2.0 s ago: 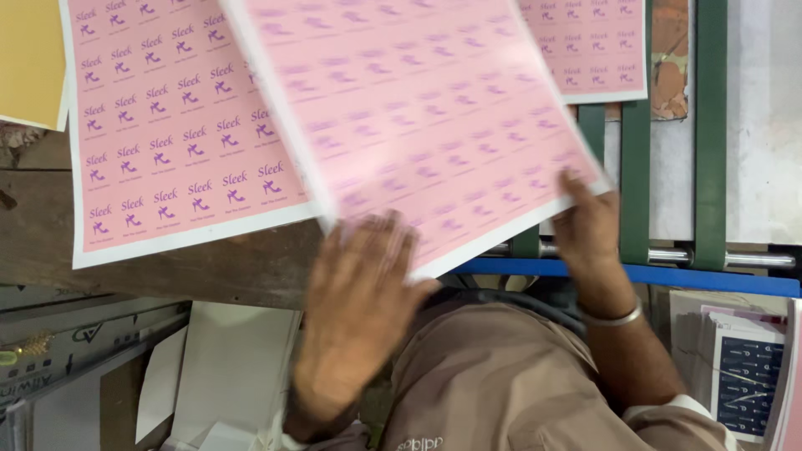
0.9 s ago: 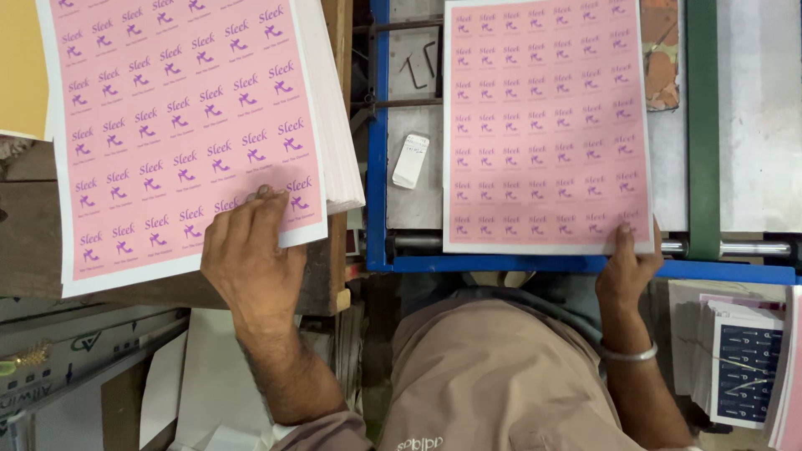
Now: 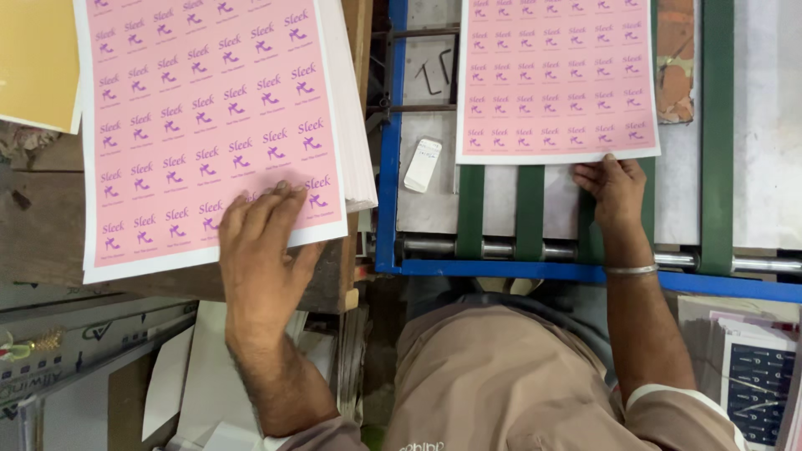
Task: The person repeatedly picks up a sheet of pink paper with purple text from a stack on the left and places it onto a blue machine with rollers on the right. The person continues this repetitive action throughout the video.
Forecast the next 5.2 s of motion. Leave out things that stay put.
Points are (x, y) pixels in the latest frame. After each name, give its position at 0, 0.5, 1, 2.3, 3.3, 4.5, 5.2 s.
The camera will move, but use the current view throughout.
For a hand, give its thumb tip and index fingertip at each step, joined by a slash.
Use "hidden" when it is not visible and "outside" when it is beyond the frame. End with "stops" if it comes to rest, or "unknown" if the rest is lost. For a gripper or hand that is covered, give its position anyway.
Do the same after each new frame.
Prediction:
pink printed sheet: (556, 69) (564, 50) (564, 50) hidden hidden hidden hidden
pink printed sheet: (211, 123) (204, 131) (454, 114) (554, 84) (558, 39) hidden hidden
pink printed sheet: hidden (91, 195) (91, 195) (204, 127) (205, 125) (569, 103) (558, 61)
left hand: (325, 237)/(300, 191) (272, 217)/(269, 179) (399, 249)/(367, 202) (323, 234)/(298, 192) (279, 242)/(268, 203) (314, 221)/(293, 187) (308, 225)/(296, 196)
right hand: (611, 152)/(598, 150) (536, 191)/(516, 178) (586, 163)/(589, 141) (612, 171)/(607, 166) (588, 125)/(582, 119) (639, 206)/(656, 204) (622, 133)/(620, 124)

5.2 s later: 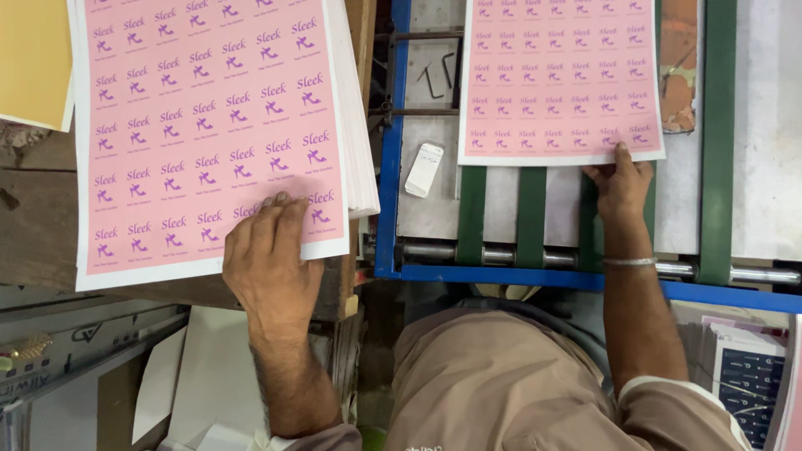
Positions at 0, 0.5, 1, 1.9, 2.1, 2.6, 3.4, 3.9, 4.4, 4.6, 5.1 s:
pink printed sheet: (209, 132) (249, 139) (485, 114) (563, 109) (562, 94) (557, 75) (557, 75) (557, 75) hidden hidden hidden
pink printed sheet: hidden (96, 154) (96, 154) (214, 117) (218, 117) (195, 113) (518, 112) (576, 139) (575, 110) (571, 96) (564, 62)
pink printed sheet: hidden hidden hidden hidden hidden (301, 161) (301, 161) (221, 110) (226, 111) (227, 109) (219, 111)
left hand: (311, 230)/(300, 200) (336, 242)/(336, 195) (384, 242)/(340, 190) (322, 218)/(312, 192) (326, 220)/(314, 190) (243, 194)/(245, 173) (361, 221)/(329, 177) (325, 209)/(319, 182) (317, 221)/(319, 187) (325, 223)/(320, 186) (322, 225)/(312, 194)
right hand: (621, 145)/(619, 137) (538, 217)/(512, 188) (610, 163)/(615, 145) (636, 206)/(652, 207) (633, 178)/(645, 182) (604, 191)/(597, 183) (619, 169)/(631, 153) (636, 256)/(644, 243) (629, 214)/(633, 208) (626, 187)/(631, 179) (616, 204)/(609, 196)

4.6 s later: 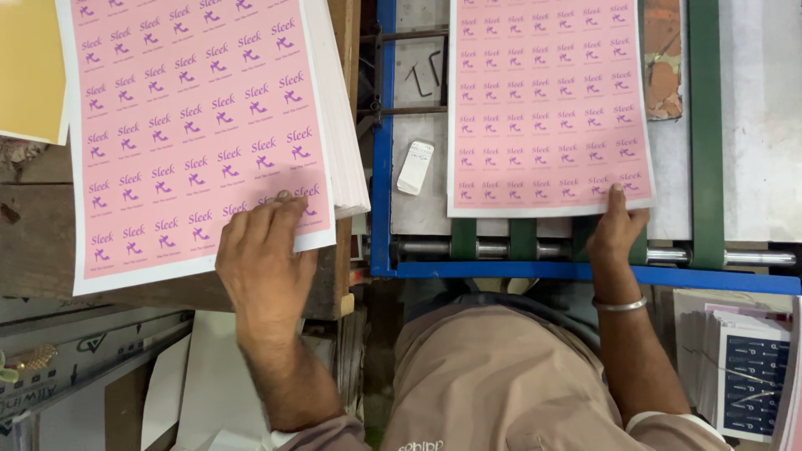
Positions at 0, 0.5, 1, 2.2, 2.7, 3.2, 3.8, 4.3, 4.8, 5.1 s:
pink printed sheet: (549, 98) (537, 66) (537, 66) hidden hidden hidden hidden hidden hidden hidden
pink printed sheet: (199, 132) (191, 133) (287, 153) (551, 133) (546, 90) (547, 63) (547, 63) (547, 63) hidden hidden
pink printed sheet: hidden hidden (95, 173) (196, 128) (195, 133) (165, 131) (326, 152) (555, 99) (548, 133) (548, 103)
pink printed sheet: hidden hidden hidden hidden hidden (279, 160) (279, 160) (197, 154) (205, 137) (207, 139)
left hand: (309, 237)/(301, 200) (306, 239)/(294, 208) (421, 246)/(416, 203) (300, 233)/(299, 204) (315, 256)/(298, 205) (209, 220)/(205, 189) (428, 286)/(404, 233) (313, 226)/(308, 206) (304, 222)/(306, 199) (314, 230)/(308, 202)
right hand: (616, 183)/(622, 175) (607, 200)/(600, 192) (484, 240)/(456, 206) (624, 240)/(639, 221) (614, 177)/(619, 169) (596, 201)/(590, 191) (527, 192)/(515, 170) (644, 193)/(658, 182) (621, 247)/(628, 233) (621, 198)/(626, 191)

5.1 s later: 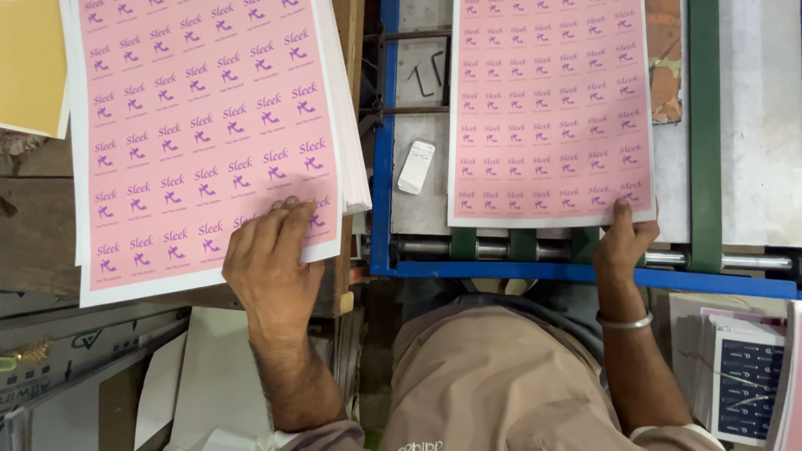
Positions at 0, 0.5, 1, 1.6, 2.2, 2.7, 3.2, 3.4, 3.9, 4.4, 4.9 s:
pink printed sheet: (551, 105) (541, 70) (541, 70) (541, 70) (541, 70) hidden hidden hidden hidden hidden hidden
pink printed sheet: (203, 140) (200, 142) (320, 155) (568, 93) (553, 137) (546, 95) (540, 73) (540, 73) (540, 73) (540, 73) hidden
pink printed sheet: hidden hidden (106, 163) (185, 136) (201, 129) (200, 138) (165, 143) (272, 156) (502, 111) (557, 156) (551, 129)
pink printed sheet: hidden hidden hidden hidden hidden hidden (291, 152) (291, 152) (291, 152) (191, 141) (195, 144)
left hand: (312, 232)/(306, 204) (299, 253)/(295, 210) (453, 253)/(448, 210) (307, 214)/(305, 187) (309, 210)/(300, 191) (308, 218)/(301, 191) (235, 225)/(228, 195) (393, 257)/(392, 212) (339, 229)/(295, 187) (310, 213)/(296, 192) (302, 222)/(293, 196)
right hand: (622, 200)/(628, 192) (616, 188)/(611, 181) (479, 244)/(459, 203) (644, 191)/(662, 177) (623, 247)/(633, 230) (617, 188)/(619, 184) (572, 213)/(563, 197) (502, 249)/(474, 213) (608, 179)/(617, 167) (628, 267)/(633, 256) (621, 225)/(627, 218)

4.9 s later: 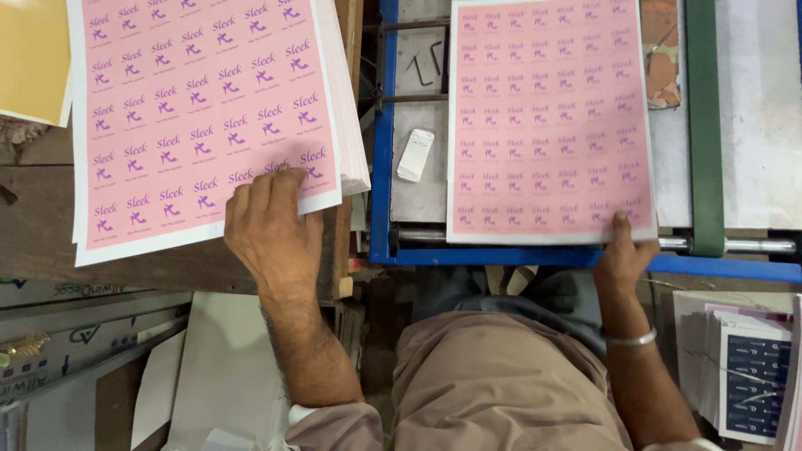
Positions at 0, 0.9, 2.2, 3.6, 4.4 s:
pink printed sheet: (550, 119) (559, 68) (559, 68) hidden hidden
pink printed sheet: (204, 115) (205, 89) (553, 147) (546, 55) (546, 55)
pink printed sheet: hidden (307, 139) (211, 103) (241, 112) (571, 75)
pink printed sheet: hidden hidden hidden (99, 137) (208, 103)
left hand: (307, 200)/(299, 172) (265, 185)/(267, 154) (328, 201)/(313, 176) (328, 226)/(322, 169) (314, 202)/(311, 173)
right hand: (619, 213)/(625, 207) (584, 210)/(572, 199) (630, 253)/(636, 240) (535, 216)/(513, 191) (656, 186)/(672, 169)

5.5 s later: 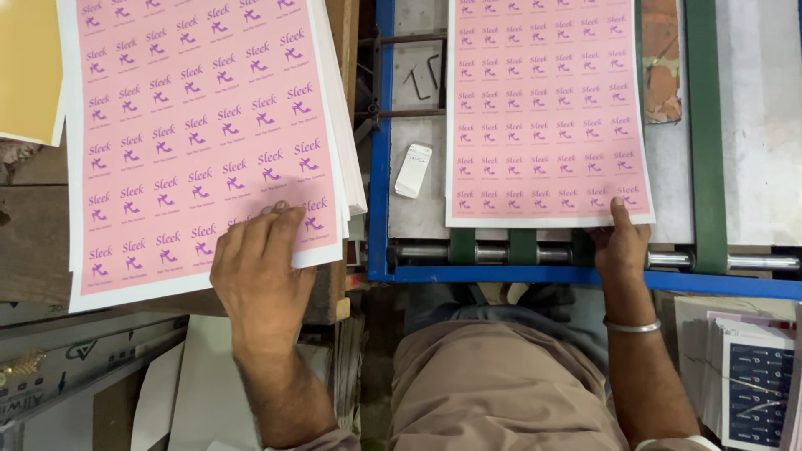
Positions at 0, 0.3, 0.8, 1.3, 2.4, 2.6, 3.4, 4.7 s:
pink printed sheet: (548, 105) (536, 77) (536, 77) (536, 77) hidden hidden hidden hidden
pink printed sheet: (200, 135) (194, 143) (150, 149) (377, 133) (547, 118) (545, 102) (535, 69) (535, 69)
pink printed sheet: hidden hidden (282, 166) (282, 166) (206, 134) (203, 138) (307, 152) (545, 148)
pink printed sheet: hidden hidden hidden hidden hidden hidden (110, 159) (203, 137)
left hand: (306, 245)/(297, 209) (303, 261)/(286, 214) (222, 235)/(215, 197) (415, 286)/(389, 243) (310, 226)/(293, 200) (308, 225)/(292, 199) (426, 252)/(418, 207) (301, 231)/(295, 204)
right hand: (616, 200)/(614, 193) (616, 215)/(608, 208) (540, 215)/(524, 195) (543, 192)/(538, 171) (619, 214)/(636, 205) (619, 185)/(630, 190) (490, 252)/(464, 212) (622, 252)/(631, 238)

